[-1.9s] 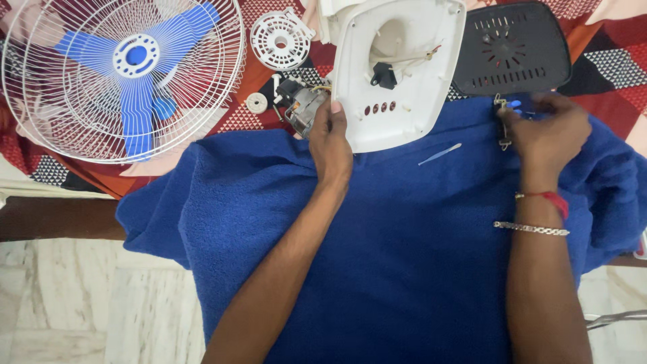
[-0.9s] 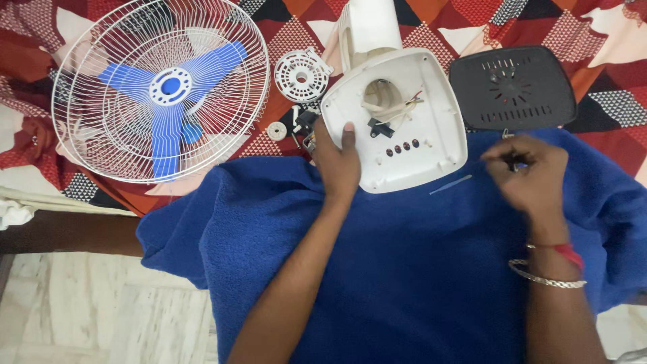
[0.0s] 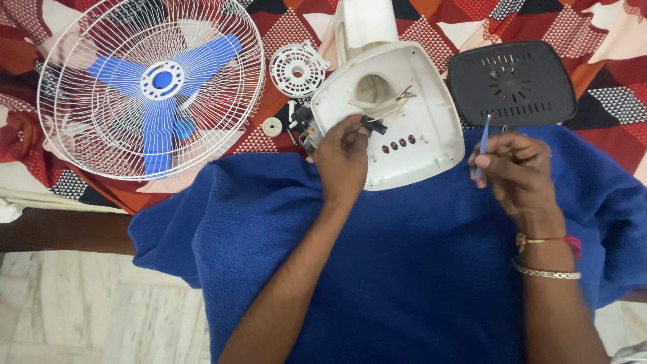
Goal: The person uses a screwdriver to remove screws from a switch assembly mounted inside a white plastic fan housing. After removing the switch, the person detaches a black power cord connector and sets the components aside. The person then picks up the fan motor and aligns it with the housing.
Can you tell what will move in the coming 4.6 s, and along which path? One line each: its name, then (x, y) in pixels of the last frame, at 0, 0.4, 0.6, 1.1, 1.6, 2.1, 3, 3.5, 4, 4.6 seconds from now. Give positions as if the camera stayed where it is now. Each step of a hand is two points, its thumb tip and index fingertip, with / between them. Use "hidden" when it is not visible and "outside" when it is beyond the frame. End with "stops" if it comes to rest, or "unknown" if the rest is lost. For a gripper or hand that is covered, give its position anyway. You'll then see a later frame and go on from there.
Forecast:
white plastic fan base housing: (389, 115) (394, 115) (400, 116) stops
small blue screwdriver: (483, 148) (414, 163) (392, 168) (394, 147) (393, 149) (392, 151) (403, 141) (386, 139) (396, 141) (394, 145)
black wired capacitor block: (373, 124) (380, 126) (387, 126) (386, 127) (386, 128) (386, 128) (385, 127) (386, 128) stops
left hand: (361, 132)/(358, 118) (364, 138)/(364, 116) (370, 144)/(370, 117) (375, 142)/(372, 119) (374, 142)/(372, 119) (374, 143)/(372, 119) (377, 144)/(375, 119) stops
right hand: (482, 160)/(481, 153) (416, 177)/(415, 134) (395, 174)/(392, 153) (400, 155)/(402, 148) (400, 153)/(402, 145) (400, 153)/(401, 147) (400, 134)/(405, 133) (395, 137)/(401, 148) (408, 131)/(406, 158) (404, 135)/(395, 159)

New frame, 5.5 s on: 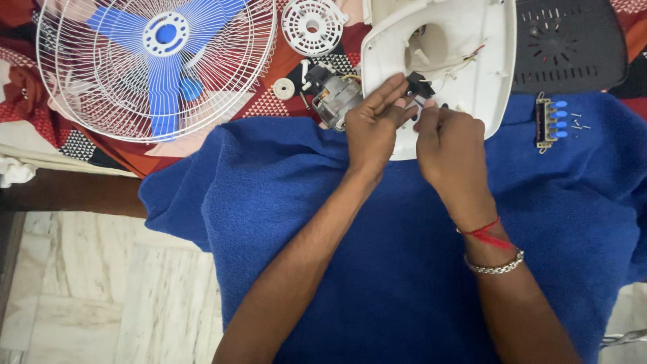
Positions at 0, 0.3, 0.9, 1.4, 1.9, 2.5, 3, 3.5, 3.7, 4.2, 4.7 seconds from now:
white plastic fan base housing: (439, 69) (438, 67) (438, 68) (439, 69) (440, 67) (440, 65) (440, 65) (439, 65) (441, 65) (442, 64) (456, 67)
small blue screwdriver: (421, 104) (422, 103) (421, 102) hidden hidden hidden hidden hidden (426, 105) (422, 103) (442, 111)
black wired capacitor block: (420, 86) (419, 85) (420, 86) (422, 86) (423, 84) (421, 84) (420, 85) (420, 85) (423, 85) (421, 84) (435, 85)
left hand: (402, 102)/(400, 75) (403, 104)/(402, 74) (402, 102)/(399, 76) (404, 104)/(402, 76) (406, 104)/(403, 76) (404, 103)/(399, 76) (405, 104)/(401, 74) (406, 102)/(399, 75) (408, 102)/(401, 74) (406, 103)/(401, 75) (416, 109)/(410, 77)
right hand: (427, 99)/(419, 123) (431, 99)/(416, 122) (425, 101)/(427, 127) (424, 99)/(435, 119) (429, 100)/(431, 120) (426, 99)/(431, 116) (422, 108)/(428, 120) (429, 105)/(433, 120) (430, 103)/(434, 113) (428, 101)/(432, 111) (427, 110)/(441, 106)

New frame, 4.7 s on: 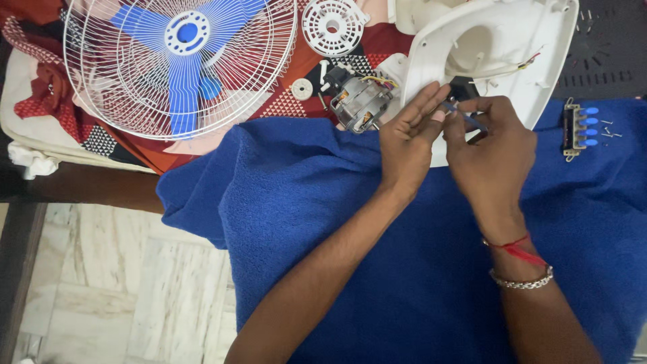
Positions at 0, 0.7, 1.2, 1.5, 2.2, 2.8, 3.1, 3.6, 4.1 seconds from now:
white plastic fan base housing: (487, 73) (463, 77) (474, 76) stops
small blue screwdriver: (469, 117) (511, 109) (500, 118) (478, 124) (464, 127) (467, 135) (470, 135) (471, 140) (581, 124)
black wired capacitor block: (462, 90) (440, 97) (452, 108) (450, 106) (452, 108) (452, 115) (451, 117) (453, 121) (447, 117)
left hand: (441, 115)/(435, 81) (433, 107)/(418, 88) (439, 124)/(430, 98) (436, 124)/(431, 98) (434, 116)/(434, 103) (445, 115)/(443, 105) (443, 118)/(444, 109) (447, 120)/(449, 110) (438, 113)/(439, 102)
right hand: (453, 116)/(468, 112) (513, 116)/(523, 114) (482, 123)/(488, 98) (458, 131)/(471, 107) (448, 133)/(454, 122) (446, 139)/(455, 127) (450, 142)/(459, 128) (456, 138)/(461, 134) (561, 123)/(566, 121)

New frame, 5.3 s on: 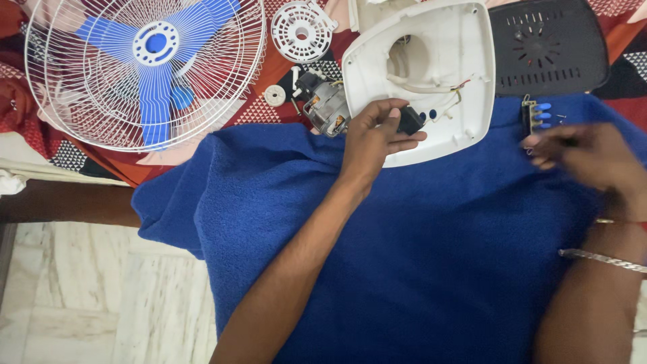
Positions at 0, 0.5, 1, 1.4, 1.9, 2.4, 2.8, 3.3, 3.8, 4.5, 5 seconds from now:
white plastic fan base housing: (419, 81) (419, 81) (419, 81) (419, 81) (419, 81) (419, 81) (419, 81) (419, 81) (421, 86) (434, 91) (424, 87)
black wired capacitor block: (409, 120) (415, 118) (422, 134) (423, 131) (426, 125) (437, 123) (422, 134) (442, 119) (440, 106) (423, 83) (436, 118)
left hand: (396, 108)/(408, 103) (416, 132)/(411, 102) (423, 150)/(419, 114) (417, 146)/(408, 105) (417, 138)/(404, 101) (410, 107)/(401, 73) (415, 107)/(402, 76) (406, 108)/(399, 75) (366, 93)/(339, 61) (365, 114)/(370, 84) (383, 102)/(347, 41)
right hand: (537, 143)/(532, 143) (502, 162)/(512, 144) (425, 147)/(445, 101) (421, 145)/(453, 83) (428, 135)/(482, 80) (437, 135)/(508, 86) (423, 144)/(512, 92) (445, 127)/(550, 96) (439, 121)/(520, 89) (434, 84)/(444, 83) (494, 82)/(526, 50)

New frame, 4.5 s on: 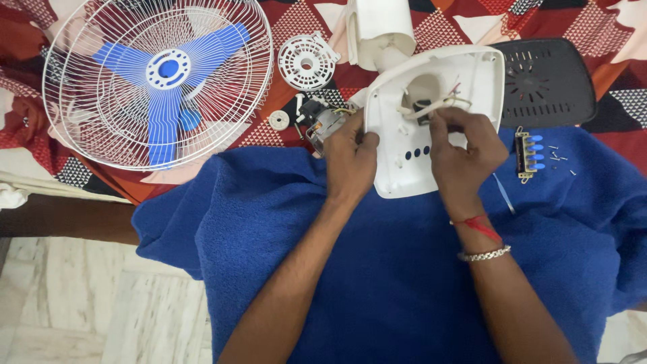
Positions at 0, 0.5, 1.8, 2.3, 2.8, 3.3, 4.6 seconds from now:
white plastic fan base housing: (434, 118) (426, 115) (420, 117) (418, 115) (417, 117) (417, 119) (423, 121)
black wired capacitor block: (424, 111) (436, 143) (405, 115) (397, 119) (402, 106) (405, 104) (405, 96)
left hand: (369, 137)/(374, 110) (388, 127)/(356, 73) (371, 103)/(362, 78) (381, 119)/(360, 80) (375, 113)/(359, 83) (377, 117)/(360, 84) (377, 110)/(367, 86)
right hand: (433, 112)/(442, 112) (488, 112)/(516, 86) (428, 116)/(428, 107) (391, 130)/(417, 95) (420, 111)/(436, 98) (405, 115)/(416, 108) (400, 115)/(415, 113)

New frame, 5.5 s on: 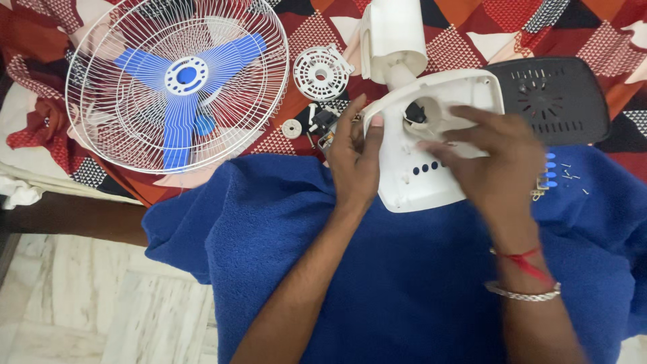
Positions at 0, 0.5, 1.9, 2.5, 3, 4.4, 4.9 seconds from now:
white plastic fan base housing: (435, 138) (469, 145) (508, 175) (516, 197) (499, 193) (587, 70) (580, 73)
metal fan motor: (326, 127) (326, 127) (326, 127) (343, 132) (346, 138) (348, 136) (351, 137)
left hand: (378, 121)/(367, 100) (429, 173)/(422, 117) (414, 189)/(427, 133) (395, 155)/(380, 108) (407, 143)/(411, 150) (363, 153)/(331, 112) (368, 168)/(337, 120)
right hand: (433, 143)/(453, 134) (488, 150)/(534, 96) (568, 123)/(570, 112) (475, 212)/(492, 172) (487, 245)/(474, 198) (624, 119)/outside (612, 119)/outside

